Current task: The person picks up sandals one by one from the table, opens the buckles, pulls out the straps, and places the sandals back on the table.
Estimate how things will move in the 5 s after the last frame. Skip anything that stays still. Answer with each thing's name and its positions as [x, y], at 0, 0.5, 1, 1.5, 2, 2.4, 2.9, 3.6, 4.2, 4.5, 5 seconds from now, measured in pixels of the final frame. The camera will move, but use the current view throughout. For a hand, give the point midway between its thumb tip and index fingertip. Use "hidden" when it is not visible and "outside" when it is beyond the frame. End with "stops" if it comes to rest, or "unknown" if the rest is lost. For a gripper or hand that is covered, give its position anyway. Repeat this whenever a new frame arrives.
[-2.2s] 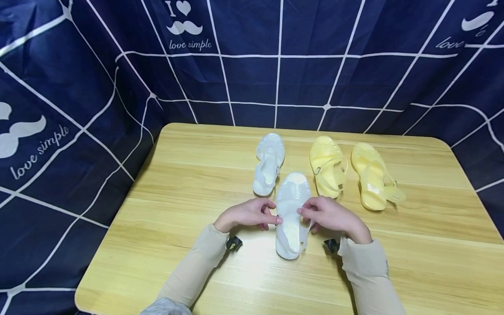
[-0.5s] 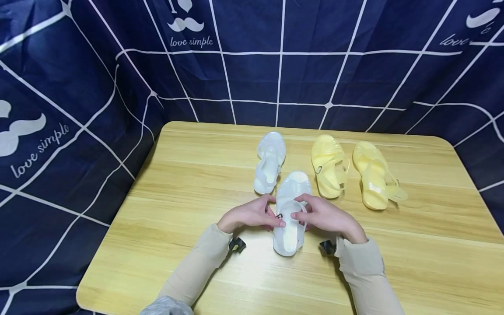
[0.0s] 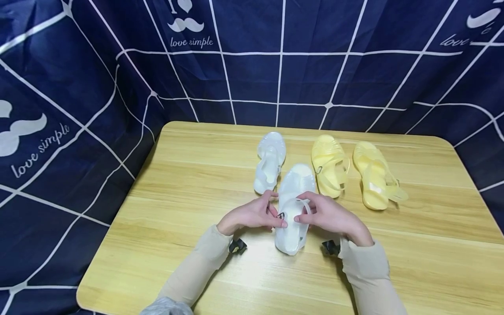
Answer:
white jelly sandal: [294, 208] [296, 196] [290, 185] [275, 174] [250, 162] [238, 157] [231, 161] [230, 170] [231, 165] stops
left hand: [289, 210] [290, 202] [283, 191] [268, 180] [247, 164] [234, 156] [229, 157] [229, 164] stops
right hand: [304, 211] [304, 206] [299, 197] [283, 184] [254, 173] [249, 162] [241, 170] [237, 174] [239, 171] [239, 173] [236, 179]

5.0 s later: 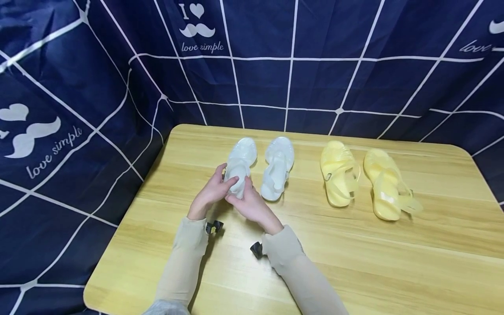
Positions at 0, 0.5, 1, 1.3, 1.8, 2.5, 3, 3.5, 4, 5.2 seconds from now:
white jelly sandal: [277, 168] [277, 168] [277, 168] [277, 168] [277, 168] [277, 168] [278, 168] [276, 169] [276, 169] [284, 178]
left hand: [238, 170] [236, 172] [236, 169] [236, 168] [234, 165] [254, 163] [274, 168] [276, 172] [276, 172] [285, 184]
right hand: [243, 185] [246, 182] [247, 182] [246, 183] [245, 177] [295, 161] [294, 170] [289, 173] [291, 174] [301, 183]

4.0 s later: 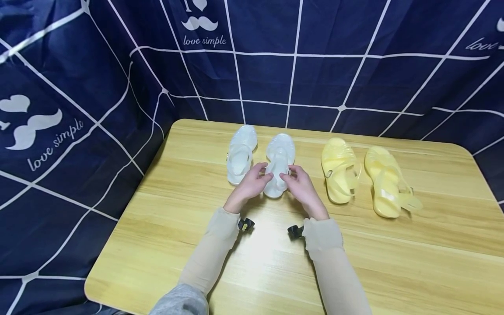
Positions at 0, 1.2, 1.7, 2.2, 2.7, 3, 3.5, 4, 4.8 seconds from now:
white jelly sandal: [278, 165] [284, 175] [285, 182] [284, 187] [284, 191] [284, 194] [283, 197] stops
left hand: [277, 169] [286, 180] [286, 188] [286, 195] [284, 200] [283, 203] [281, 206] [280, 209] [295, 207]
right hand: [292, 170] [302, 179] [304, 188] [303, 195] [303, 202] [303, 205] [304, 209] stops

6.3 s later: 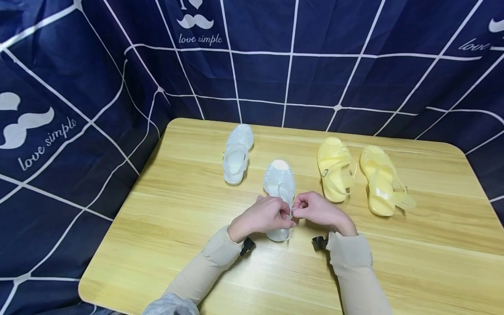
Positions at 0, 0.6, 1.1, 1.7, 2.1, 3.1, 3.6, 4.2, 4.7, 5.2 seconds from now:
left hand: [298, 226] [295, 224] [296, 224] [294, 224] [294, 224] [293, 222] [294, 222] [292, 220] stops

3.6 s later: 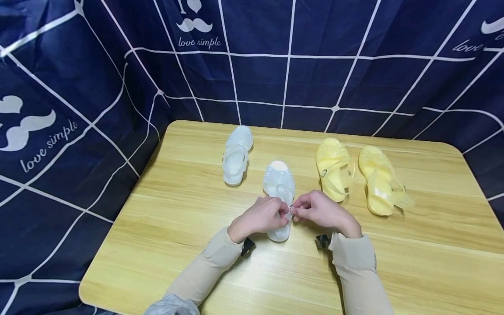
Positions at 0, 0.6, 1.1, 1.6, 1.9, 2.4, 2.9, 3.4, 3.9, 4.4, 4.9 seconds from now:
left hand: [294, 222] [292, 219] [290, 218] [291, 218] [291, 218] [300, 209] [302, 206] [305, 206] [301, 205] [299, 200] [298, 198]

